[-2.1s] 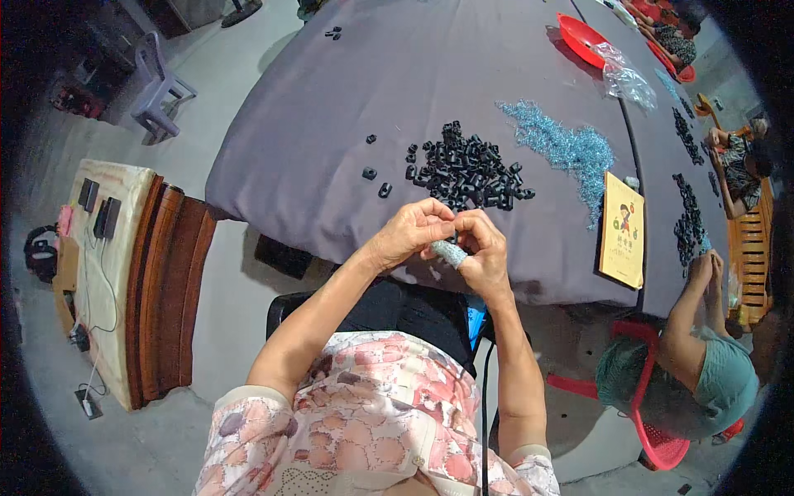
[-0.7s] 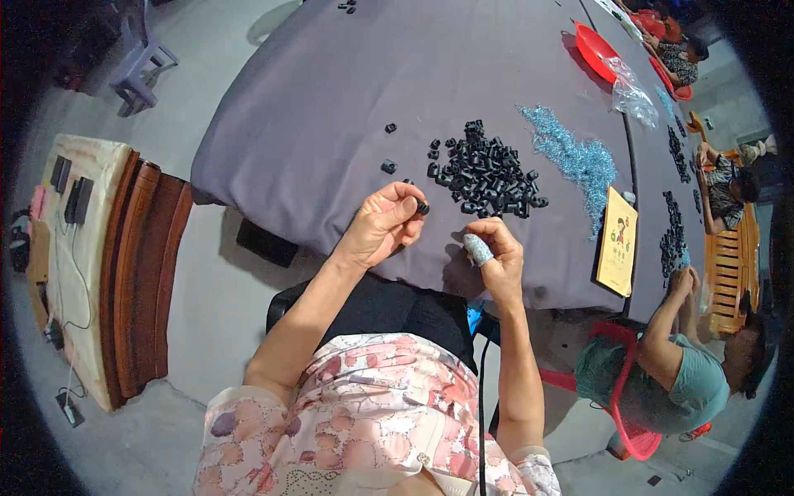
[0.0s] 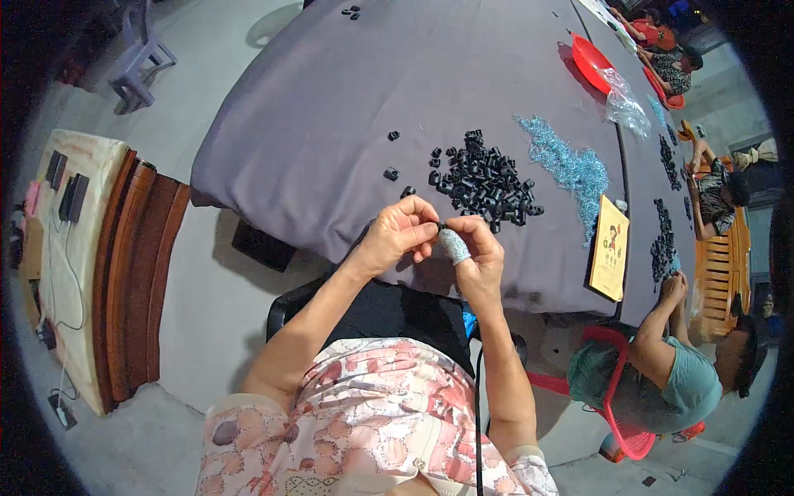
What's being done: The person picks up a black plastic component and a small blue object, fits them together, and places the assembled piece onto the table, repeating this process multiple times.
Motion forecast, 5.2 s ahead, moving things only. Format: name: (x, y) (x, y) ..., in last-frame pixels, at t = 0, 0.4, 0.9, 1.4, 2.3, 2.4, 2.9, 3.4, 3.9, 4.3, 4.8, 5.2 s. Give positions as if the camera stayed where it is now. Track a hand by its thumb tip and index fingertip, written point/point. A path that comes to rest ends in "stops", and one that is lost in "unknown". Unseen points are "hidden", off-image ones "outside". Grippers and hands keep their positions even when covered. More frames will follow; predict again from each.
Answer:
right hand: (454, 242)/(450, 226) (457, 243)/(454, 226) (462, 246)/(459, 233) (458, 247)/(457, 235) (488, 228)/(487, 217) (489, 214)/(486, 205) (485, 175)/(484, 160) (466, 187)/(470, 169) (474, 175)/(480, 152) (469, 190)/(490, 164) (498, 172)/(494, 161) (496, 152)/(489, 140)

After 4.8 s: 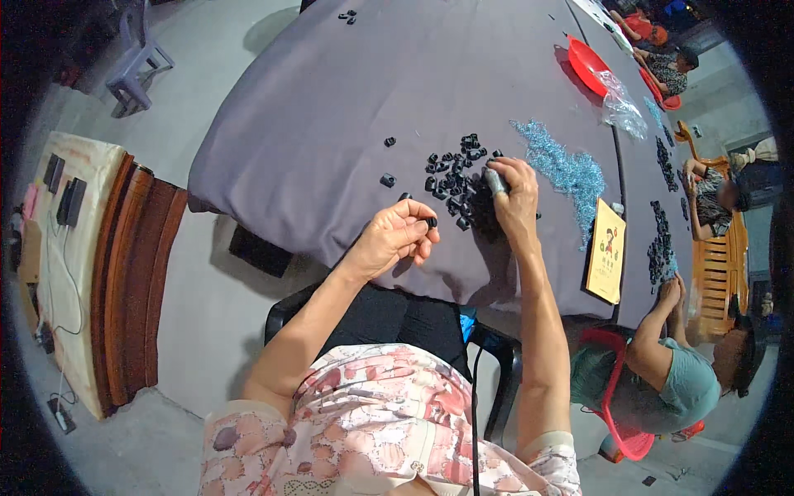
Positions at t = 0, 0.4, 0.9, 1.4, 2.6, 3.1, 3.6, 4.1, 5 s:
right hand: (496, 176)/(492, 166) (494, 155)/(487, 143) (489, 218)/(486, 202) (510, 241)/(509, 227) (453, 180)/(473, 152) (455, 229)/(446, 210) (452, 231)/(445, 218) (443, 236)/(440, 230) (430, 240)/(439, 214)

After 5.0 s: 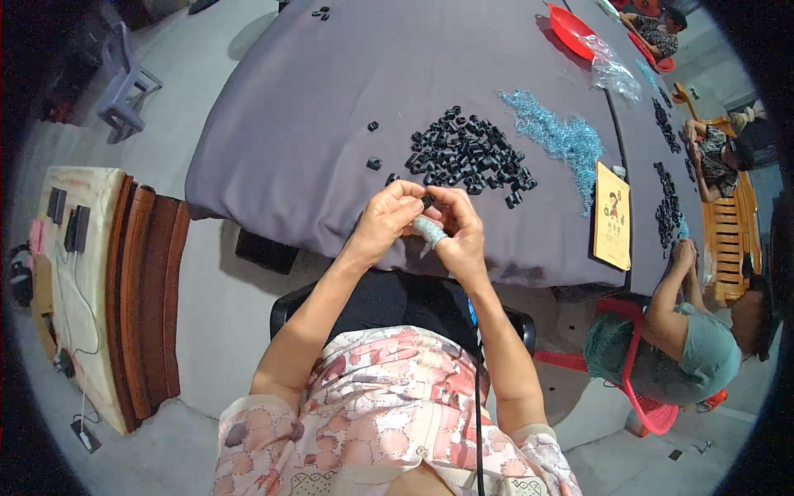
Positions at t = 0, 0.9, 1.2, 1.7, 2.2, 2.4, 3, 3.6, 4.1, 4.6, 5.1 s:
black plastic clip: (427, 202) (414, 204) hidden hidden hidden hidden hidden hidden hidden (309, 159) (309, 159)
black plastic clip: (373, 164) (373, 164) (373, 164) (373, 164) (373, 164) (373, 164) (373, 164) (373, 164) (373, 164) (378, 160) (432, 195)
left hand: (419, 199)/(425, 194) (423, 209)/(421, 190) (420, 210)/(416, 190) (314, 154)/(317, 144) (322, 161)/(322, 154) (324, 161)/(323, 154) (320, 160)/(320, 155) (319, 160)/(317, 152) (357, 163)/(360, 155) (381, 167)/(382, 159) (433, 205)/(436, 191)
right hand: (424, 219)/(430, 191) (421, 220)/(424, 201) (420, 220)/(422, 198) (450, 226)/(451, 207) (528, 147)/(521, 133) (520, 142)/(515, 132) (533, 149)/(532, 141) (543, 175)/(543, 167) (549, 182)/(548, 180) (545, 189)/(543, 174) (539, 193)/(540, 180)

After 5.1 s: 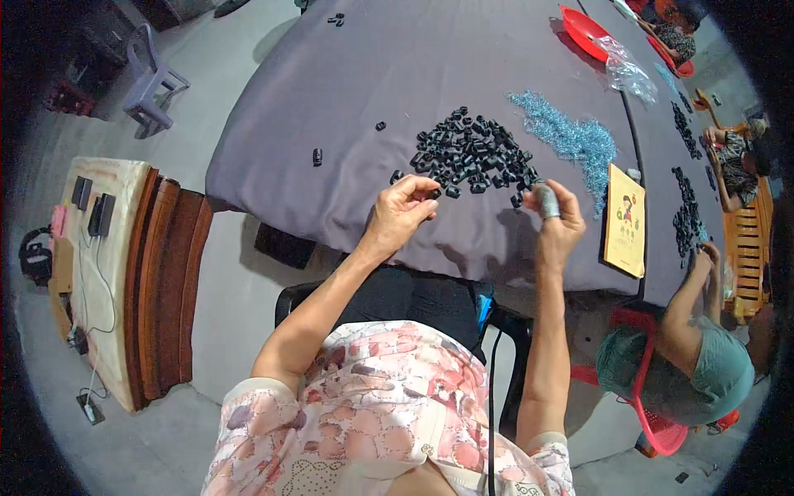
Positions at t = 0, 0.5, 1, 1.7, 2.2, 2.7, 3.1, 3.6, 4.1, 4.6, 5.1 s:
black plastic clip: (434, 193) (438, 202) (440, 205) (414, 206) (416, 215) (418, 217) (420, 218) (421, 219) (418, 221) (416, 227) (418, 228)
left hand: (436, 203)/(439, 190) (438, 211)/(443, 198) (438, 212)/(445, 199) (412, 211)/(417, 200) (410, 223)/(416, 213) (416, 223)/(422, 214) (418, 222)/(425, 215) (418, 226)/(426, 217) (417, 227)/(423, 219) (414, 231)/(421, 225) (414, 234)/(420, 226)
right hand: (544, 192)/(544, 180) (461, 208)/(455, 198) (457, 211)/(452, 199) (447, 223)/(436, 199) (467, 159)/(495, 133) (444, 141)/(466, 114) (430, 148)/(450, 117) (400, 139)/(389, 124) (427, 145)/(440, 116) (421, 146)/(436, 117) (429, 132)/(457, 106)

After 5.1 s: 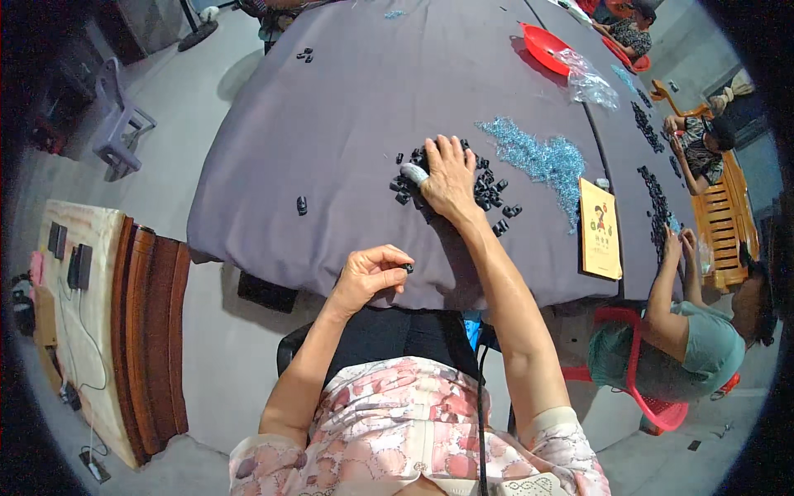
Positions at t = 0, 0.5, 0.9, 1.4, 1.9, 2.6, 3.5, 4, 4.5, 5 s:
black plastic clip: (407, 268) (405, 266) (406, 266) (405, 266) (403, 267) (402, 267) (439, 234) (436, 238) (430, 239) (418, 246)
left hand: (403, 274)/(409, 266) (402, 273)/(407, 265) (402, 271)/(408, 264) (402, 273)/(407, 263) (401, 272)/(406, 263) (400, 271)/(405, 261) (434, 235)/(441, 226) (434, 239)/(441, 220) (429, 241)/(437, 231) (417, 251)/(423, 236)
right hand: (406, 170)/(431, 140) (418, 187)/(445, 153) (467, 199)/(497, 169) (439, 187)/(468, 157) (473, 194)/(487, 167) (541, 189)/(537, 181) (475, 229)/(474, 219) (498, 233)/(496, 226) (525, 219)/(524, 204) (467, 224)/(460, 212)

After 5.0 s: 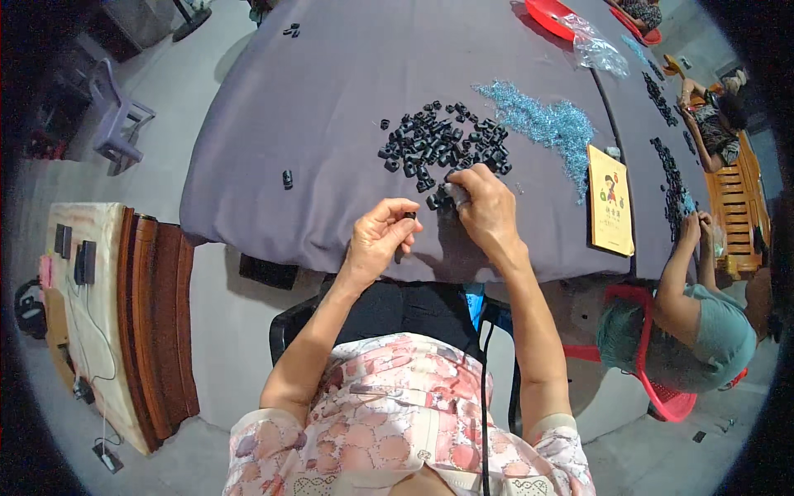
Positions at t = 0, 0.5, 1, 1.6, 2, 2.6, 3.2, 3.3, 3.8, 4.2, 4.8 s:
black plastic clip: (409, 217) (412, 217) (429, 225) (434, 228) (435, 228) (437, 236) (434, 247) (433, 247) (433, 247) (437, 249) (435, 254)
left hand: (409, 222)/(415, 206) (410, 220)/(417, 207) (424, 226)/(431, 218) (427, 230)/(433, 223) unknown
right hand: (463, 192)/(456, 180) (459, 188)/(454, 177) (453, 224)/(449, 214) (449, 228)/(442, 219) (450, 228)/(444, 218) (446, 236)/(448, 233) (439, 247)/(446, 246) (438, 247)/(444, 247) (436, 250)/(446, 250) (437, 251)/(446, 245) (436, 264)/(427, 237)

